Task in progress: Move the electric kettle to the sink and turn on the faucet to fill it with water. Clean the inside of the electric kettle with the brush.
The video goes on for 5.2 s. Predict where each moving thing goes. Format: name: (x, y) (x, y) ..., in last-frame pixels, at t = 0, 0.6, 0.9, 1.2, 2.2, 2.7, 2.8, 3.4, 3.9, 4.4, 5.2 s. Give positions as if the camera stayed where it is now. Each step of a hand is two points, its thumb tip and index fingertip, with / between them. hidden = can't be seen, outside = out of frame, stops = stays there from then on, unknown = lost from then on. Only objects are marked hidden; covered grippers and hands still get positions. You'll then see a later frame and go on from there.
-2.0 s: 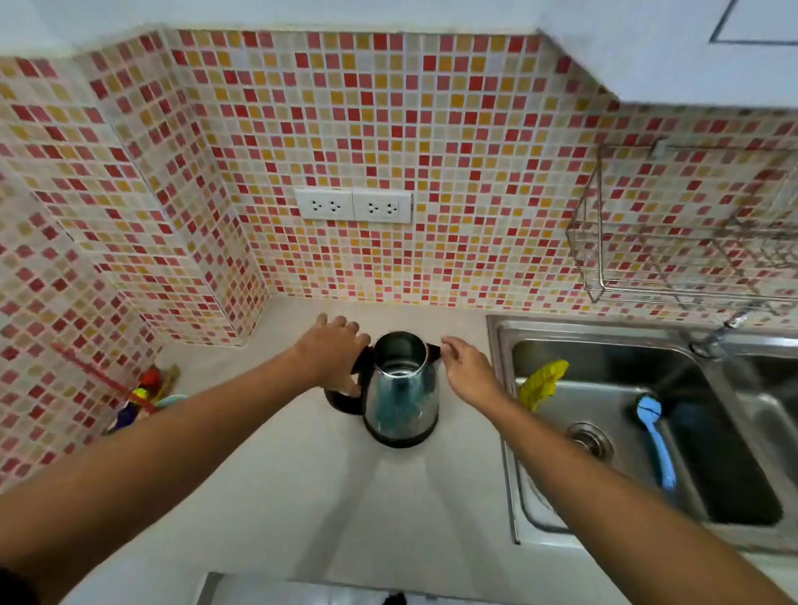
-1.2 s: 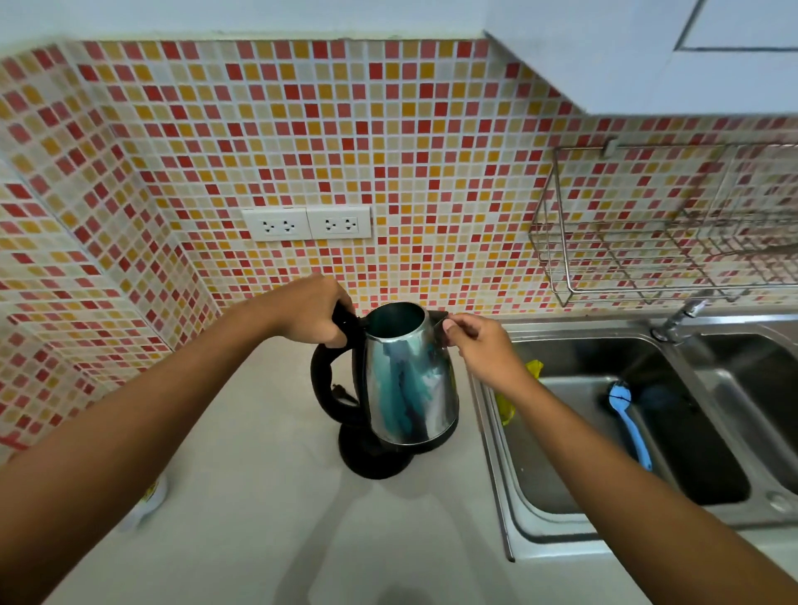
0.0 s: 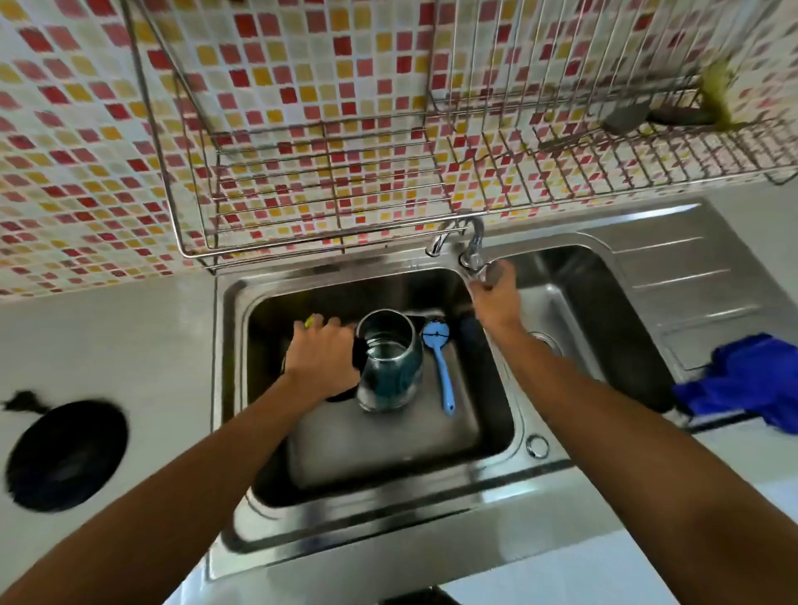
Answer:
stainless steel electric kettle: (388, 362) (406, 350) (406, 348) (407, 348) (412, 346) stops
blue dish brush: (441, 362) (441, 362) (441, 362) (441, 362) (454, 316) (451, 334) (439, 330) hidden hidden (423, 330) (432, 322)
left hand: (355, 364)/(348, 336) (384, 359)/(365, 337) (382, 360)/(364, 341) (383, 360)/(365, 340) (389, 357)/(374, 333) (400, 364)/(378, 336) (406, 365)/(383, 337) (405, 361)/(386, 346) (407, 363)/(386, 342) stops
right hand: (470, 279)/(489, 268) (471, 268)/(472, 265) (470, 266)/(474, 259) (470, 283)/(476, 277) (467, 328)/(471, 315) (480, 340)/(470, 321) (462, 335)/(453, 319) (430, 334)/(431, 330) (438, 329)/(435, 327) (424, 332)/(420, 328) (425, 327)/(428, 318)

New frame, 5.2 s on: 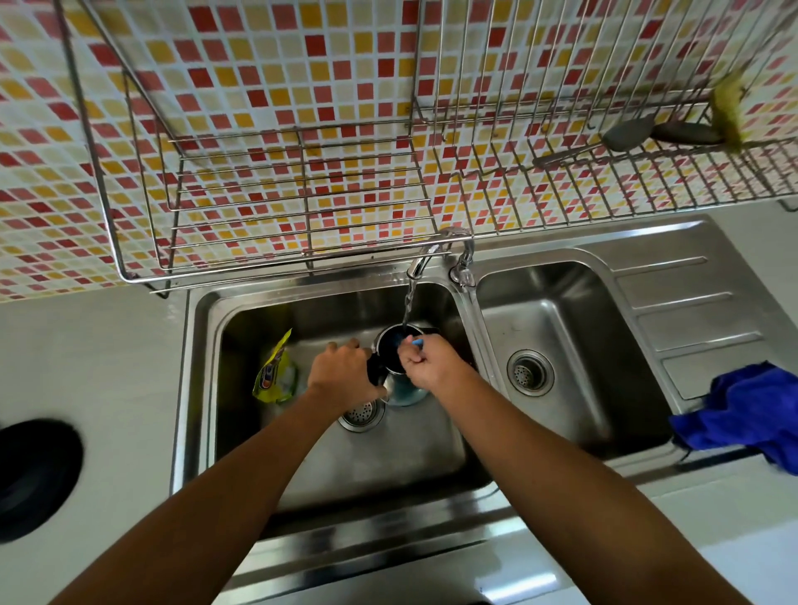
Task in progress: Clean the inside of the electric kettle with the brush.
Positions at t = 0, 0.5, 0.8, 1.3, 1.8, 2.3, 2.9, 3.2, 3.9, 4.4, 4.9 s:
blue dish brush: (418, 342) (408, 364) (403, 354) (406, 353) (409, 351) (413, 350) (413, 352) (400, 364) hidden hidden (409, 342)
right hand: (409, 347)/(412, 339) (426, 369)/(417, 373) (413, 358)/(410, 355) (412, 357)/(417, 368) (413, 363)/(411, 369) (419, 364)/(420, 354) (417, 369)/(419, 369) (419, 371)/(409, 374) (403, 364)/(405, 372) (405, 369)/(407, 362) (428, 342)/(421, 343)

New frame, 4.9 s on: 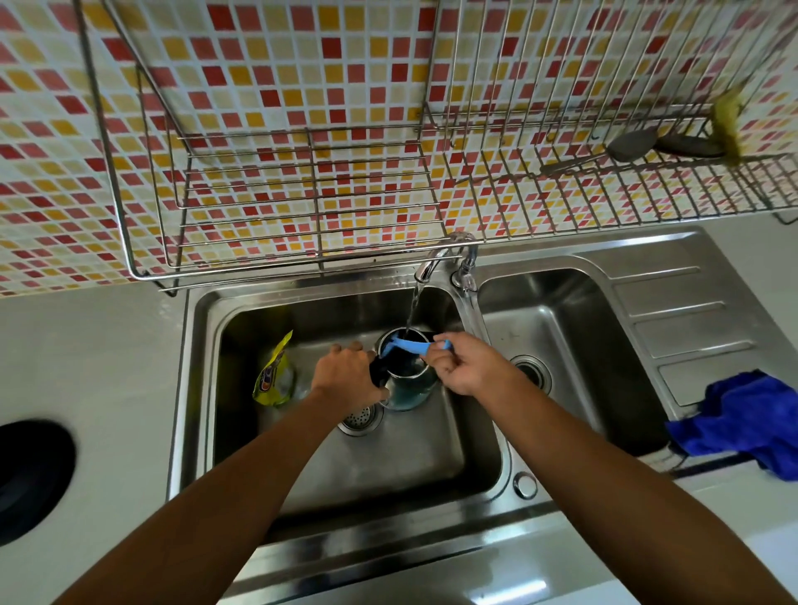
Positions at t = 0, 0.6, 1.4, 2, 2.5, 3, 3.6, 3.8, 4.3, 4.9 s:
blue dish brush: (413, 346) (420, 355) (400, 359) (417, 365) (417, 365) hidden hidden hidden hidden (417, 355)
right hand: (431, 346)/(424, 347) (407, 360)/(423, 353) (413, 376)/(412, 360) (464, 282)/(469, 306) (464, 289)/(470, 301) (404, 361)/(407, 344) (403, 365)/(405, 359) (413, 363)/(414, 357) (409, 361)/(407, 354) (436, 359)/(426, 363)

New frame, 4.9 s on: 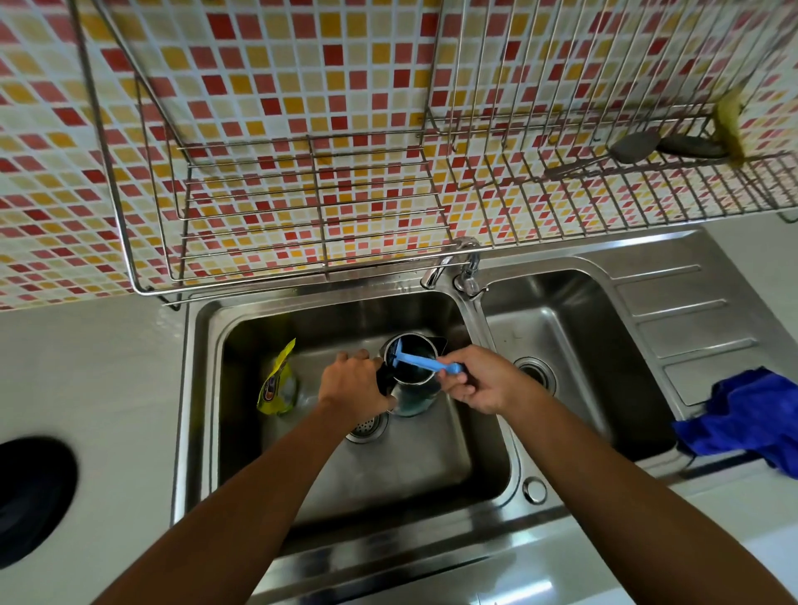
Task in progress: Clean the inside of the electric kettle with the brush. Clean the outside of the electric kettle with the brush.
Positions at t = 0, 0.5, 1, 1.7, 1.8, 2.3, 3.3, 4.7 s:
stainless steel electric kettle: (410, 377) (404, 376) (410, 380) (401, 382) (400, 379) (397, 373) (389, 370) (387, 367)
blue dish brush: (423, 362) (424, 358) (437, 386) (448, 385) (451, 396) (433, 376) (438, 391) (397, 383)
left hand: (396, 397)/(378, 366) (396, 397)/(378, 366) (386, 414)/(372, 368) (377, 418)/(371, 387) (374, 416)/(368, 393) (366, 406)/(362, 395) (368, 398)/(361, 398) (368, 381)/(354, 376)
right hand: (442, 366)/(432, 370) (421, 368)/(425, 354) (450, 403)/(442, 401) (467, 421)/(464, 401) (467, 421)/(465, 403) (440, 415)/(440, 389) (440, 416)/(444, 393) (413, 427)/(419, 400)

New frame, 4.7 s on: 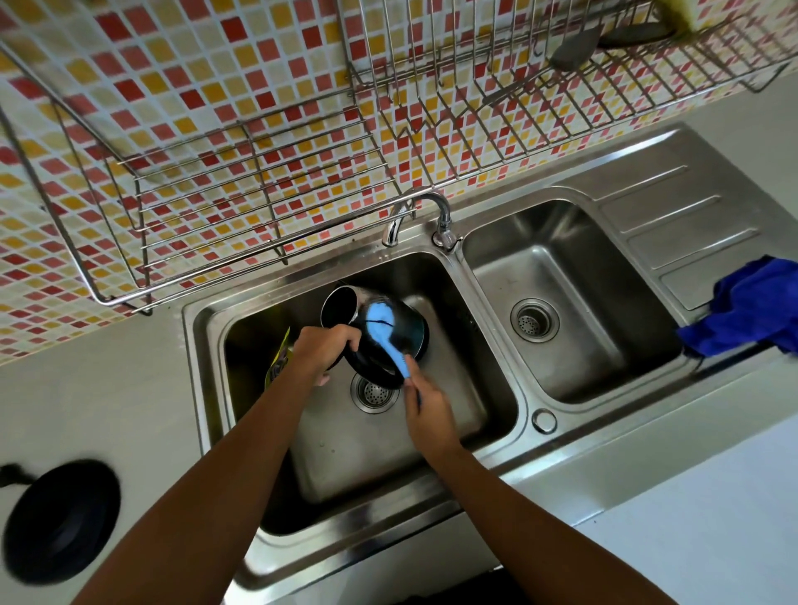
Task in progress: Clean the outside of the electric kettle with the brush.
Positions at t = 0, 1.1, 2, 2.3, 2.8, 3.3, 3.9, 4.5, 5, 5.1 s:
blue dish brush: (391, 348) (389, 352) (426, 354) (419, 351) (373, 350) (422, 359) (415, 361) (388, 369) (402, 356) (431, 354)
left hand: (357, 350)/(346, 349) (352, 361)/(342, 361) (350, 361)/(339, 363) (347, 365)/(337, 365) (348, 369)/(344, 370) (349, 367)/(338, 370) (345, 364)/(338, 362) (348, 365)/(336, 362) (351, 377)/(347, 375) (357, 379)/(354, 377)
right hand: (414, 385)/(416, 359) (404, 388)/(405, 359) (436, 380)/(435, 363) (432, 374)/(429, 357) (402, 375)/(398, 347) (432, 384)/(437, 361) (429, 389)/(429, 370) (405, 397)/(403, 374) (426, 380)/(426, 361) (441, 374)/(442, 356)

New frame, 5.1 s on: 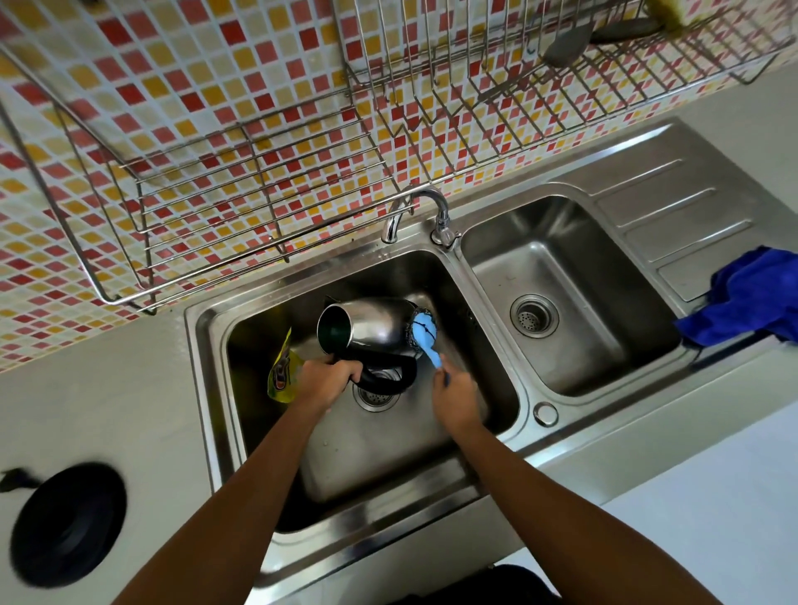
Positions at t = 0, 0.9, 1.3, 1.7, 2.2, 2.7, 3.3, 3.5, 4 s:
stainless steel electric kettle: (370, 334) (371, 343) (376, 347) (379, 355) (383, 363) (388, 371) (383, 362) (383, 358) (373, 346)
blue dish brush: (431, 351) (394, 347) (398, 343) (406, 337) (426, 333) (416, 336) (424, 347) (448, 356) (416, 350)
left hand: (358, 376)/(356, 375) (349, 393)/(346, 376) (353, 399)/(343, 367) (349, 409)/(340, 365) (344, 428)/(333, 386) (339, 434)/(333, 378) (346, 416)/(337, 369) (347, 409)/(341, 364) (335, 391)/(335, 359)
right hand: (442, 370)/(443, 353) (423, 368)/(418, 350) (435, 360)/(429, 345) (445, 355)/(439, 341) (445, 349)/(440, 336) (446, 352)/(442, 341) (447, 373)/(444, 358) (458, 368)/(456, 359) (441, 374)/(439, 361)

